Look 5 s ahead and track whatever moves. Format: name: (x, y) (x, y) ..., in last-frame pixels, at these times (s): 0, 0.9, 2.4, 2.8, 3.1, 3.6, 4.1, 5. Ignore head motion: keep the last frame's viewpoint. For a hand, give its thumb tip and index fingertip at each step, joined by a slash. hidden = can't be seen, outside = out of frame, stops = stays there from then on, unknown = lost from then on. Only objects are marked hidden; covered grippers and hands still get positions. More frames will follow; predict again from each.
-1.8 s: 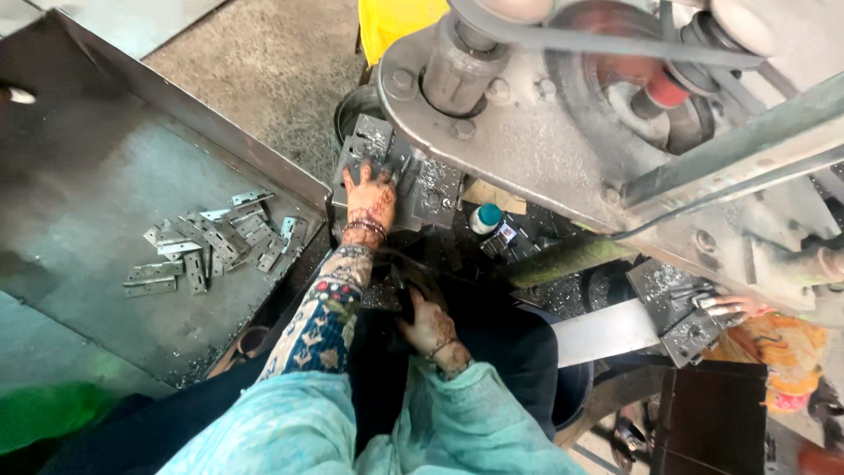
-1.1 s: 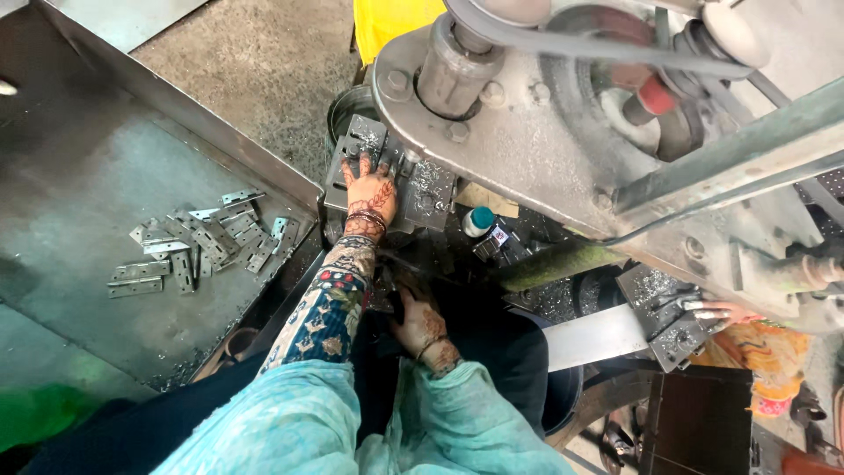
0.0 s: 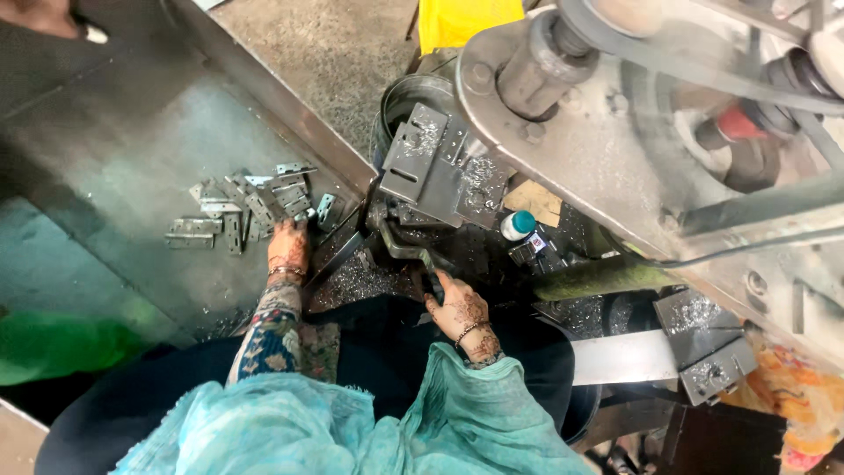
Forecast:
metal machine lever with dark grip: (431, 277) (436, 268) (423, 293) (422, 291) (423, 281) (420, 272) (423, 281) (428, 295)
steel hinge: (302, 218) (431, 194) (440, 157) (435, 161) (410, 213) (420, 227) (430, 181) (439, 165)
left hand: (300, 235)/(302, 221) (425, 211)/(429, 195) (435, 179)/(442, 163) (429, 188)/(432, 175) (410, 230)/(414, 212) (403, 236)/(409, 215) (417, 203)/(424, 172) (434, 186)/(431, 178)
right hand: (426, 297)/(436, 270) (423, 301)/(440, 265) (417, 320)/(435, 283) (413, 318)/(432, 279) (415, 305)/(432, 272) (427, 270)/(440, 245) (451, 228)/(453, 215) (418, 316)/(438, 276)

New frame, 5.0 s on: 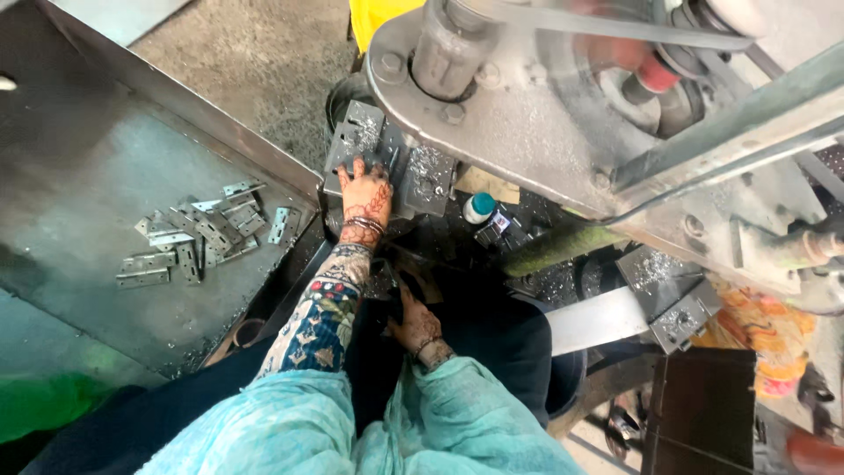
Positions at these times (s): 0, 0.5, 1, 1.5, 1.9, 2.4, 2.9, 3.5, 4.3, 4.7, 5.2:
metal machine lever with dark grip: (394, 298) (394, 310) (394, 313) (394, 303) (404, 282) (391, 283) (387, 283) (387, 290) (397, 309) (394, 286) (393, 287)
steel hinge: (382, 166) (383, 177) (386, 165) (385, 164) (359, 161) hidden hidden hidden hidden hidden hidden
steel hinge: (280, 224) (280, 224) (280, 224) (280, 224) (280, 224) (265, 225) (261, 223) (409, 205) (391, 183) (384, 183) (384, 183)
left hand: (384, 188)/(381, 180) (386, 194)/(388, 182) (386, 185)/(390, 172) (386, 186)/(391, 170) (363, 188)/(359, 167) (285, 238)/(277, 225) (278, 235)/(258, 221) (398, 240)/(400, 204) (380, 201)/(383, 188) (383, 199)/(380, 195) (388, 198)/(383, 192)
right hand: (387, 321)/(402, 278) (387, 329)/(401, 295) (386, 332)/(401, 289) (389, 324)/(400, 282) (399, 309)/(410, 266) (387, 303)/(393, 271) (386, 304)/(393, 273) (383, 308)/(389, 275) (389, 334)/(407, 291) (388, 310)/(400, 274) (386, 309)/(400, 269)

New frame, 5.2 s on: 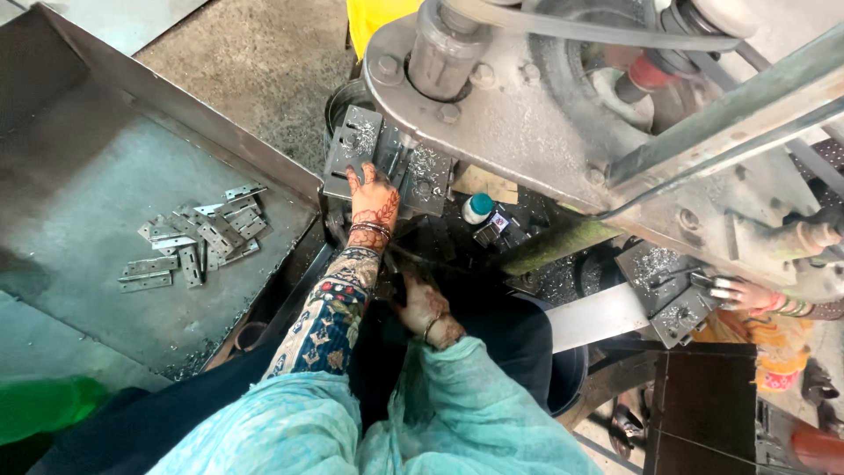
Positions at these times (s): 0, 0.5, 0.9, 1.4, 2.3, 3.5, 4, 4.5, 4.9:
steel hinge: (386, 175) (390, 158) (385, 158) (384, 148) (384, 136) (394, 240) (377, 212) (364, 192) (375, 166)
left hand: (389, 193)/(384, 188) (397, 185)/(401, 170) (386, 176)/(384, 175) (386, 176)/(391, 158) (393, 172)/(397, 153) (370, 229)/(368, 221) (372, 220)/(369, 194) (378, 221)/(368, 198) (378, 192)/(379, 186)
right hand: (390, 305)/(403, 265) (394, 324)/(410, 284) (394, 313)/(404, 273) (398, 299)/(406, 258) (393, 318)/(406, 277) (408, 249)/(414, 231) (392, 250)/(391, 228) (390, 307)/(395, 272) (390, 304)/(405, 264)

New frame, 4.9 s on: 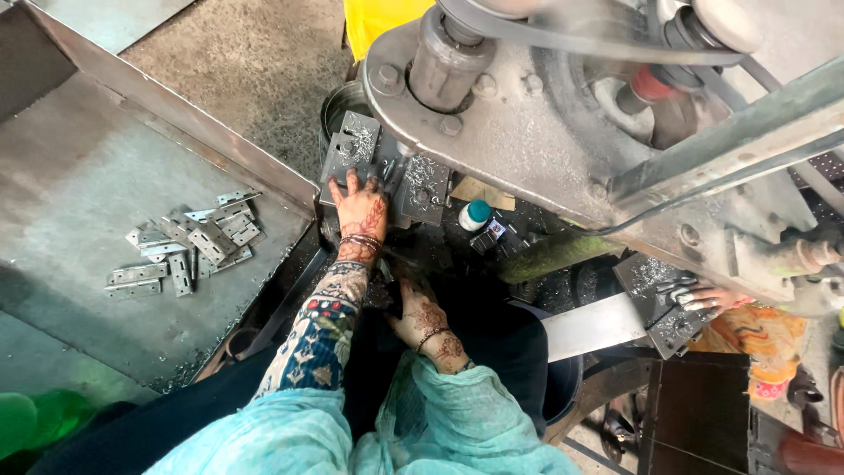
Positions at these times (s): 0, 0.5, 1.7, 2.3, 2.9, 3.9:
metal machine lever with dark grip: (393, 292) (397, 305) (395, 304) (388, 299) (389, 298) (391, 309)
steel hinge: (377, 182) (381, 178) (351, 154) hidden hidden hidden
steel hinge: (181, 274) (181, 274) (181, 274) (158, 288) (203, 228) (382, 192)
left hand: (377, 201)/(379, 195) (381, 190)/(385, 183) (364, 197)/(360, 175) (185, 287)/(176, 275) (227, 242)/(187, 220) (379, 209)/(377, 197)
right hand: (387, 315)/(403, 274) (393, 326)/(405, 285) (390, 329)/(400, 289) (385, 322)/(392, 289) (381, 320)/(388, 288) (387, 337)/(404, 292)

